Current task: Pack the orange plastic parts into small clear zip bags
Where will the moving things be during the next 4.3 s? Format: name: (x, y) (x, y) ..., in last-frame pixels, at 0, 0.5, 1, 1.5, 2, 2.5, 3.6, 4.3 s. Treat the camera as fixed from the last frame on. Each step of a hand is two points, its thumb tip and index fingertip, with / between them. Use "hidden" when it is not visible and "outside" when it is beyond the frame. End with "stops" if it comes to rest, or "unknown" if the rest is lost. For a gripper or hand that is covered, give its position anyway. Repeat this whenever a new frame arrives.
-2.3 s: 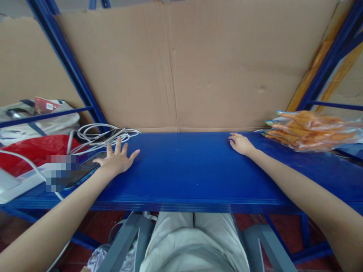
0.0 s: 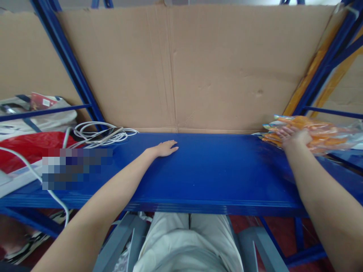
clear plastic bag of orange parts: (306, 125) (292, 123) (275, 121) (203, 145) (199, 147) (202, 144) (205, 135) (214, 128)
left hand: (178, 147)/(177, 142) (178, 147)/(177, 143) (178, 148)/(177, 142) (178, 148)/(178, 143) (177, 146)/(180, 135) (186, 142)/(186, 146) (192, 135)/(192, 136) (198, 127)/(203, 128)

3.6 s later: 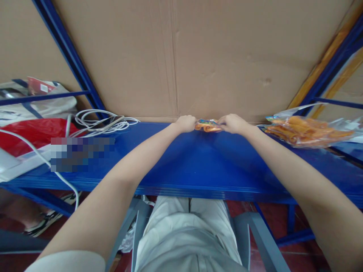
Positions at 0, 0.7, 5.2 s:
clear plastic bag of orange parts: (208, 125) (217, 118) hidden
left hand: (193, 126)/(194, 127) (200, 117)/(205, 119) unknown
right hand: (214, 127)/(214, 127) (227, 103)/(229, 109) (287, 122)/(295, 118)

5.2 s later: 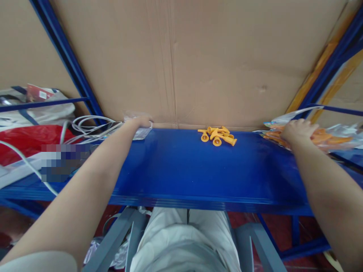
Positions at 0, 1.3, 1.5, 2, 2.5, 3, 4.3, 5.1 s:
clear plastic bag of orange parts: (309, 133) (203, 125) (206, 128) (207, 126) (206, 122) (207, 114) (166, 81) (135, 123)
right hand: (285, 128)/(293, 124) (204, 126)/(204, 123) (206, 134)/(206, 129) (210, 125)/(213, 128) (217, 115)/(220, 121) (216, 98)/(220, 104) (171, 94)/(164, 94) (212, 135)/(205, 133)

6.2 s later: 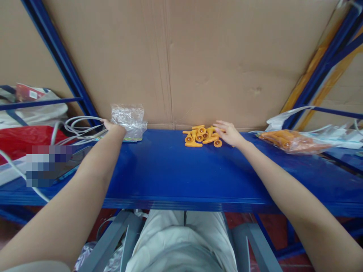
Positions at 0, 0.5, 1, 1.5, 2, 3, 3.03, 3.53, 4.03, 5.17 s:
clear plastic bag of orange parts: (294, 140) (295, 139) (296, 138) (256, 109) (195, 121) (203, 119) (203, 119) (204, 113) (201, 102) (165, 71)

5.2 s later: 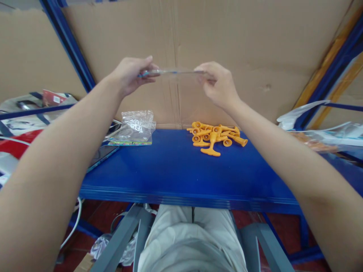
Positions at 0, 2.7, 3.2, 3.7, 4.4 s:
clear plastic bag of orange parts: (176, 74) (133, 125) stops
clear plastic bag of orange parts: (309, 141) (305, 142) (300, 142) (274, 134) (212, 114)
left hand: (147, 56)/(157, 72) (154, 132)/(149, 132) (153, 130)/(149, 131) (161, 126)/(157, 129) (204, 119)/(205, 114)
right hand: (192, 82)/(188, 76) (279, 141)/(292, 136) (277, 143)/(283, 136) unknown

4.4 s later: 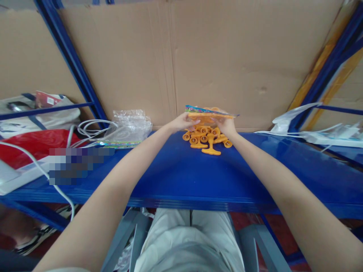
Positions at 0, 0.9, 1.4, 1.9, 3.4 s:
left hand: (201, 121)/(202, 115) (202, 112)/(204, 115) (198, 103)/(197, 99) (199, 113)/(198, 114) (200, 113)/(199, 112)
right hand: (211, 114)/(208, 111) (222, 112)/(222, 114) (222, 97)/(221, 100) (220, 98)/(221, 99) (218, 108)/(222, 110)

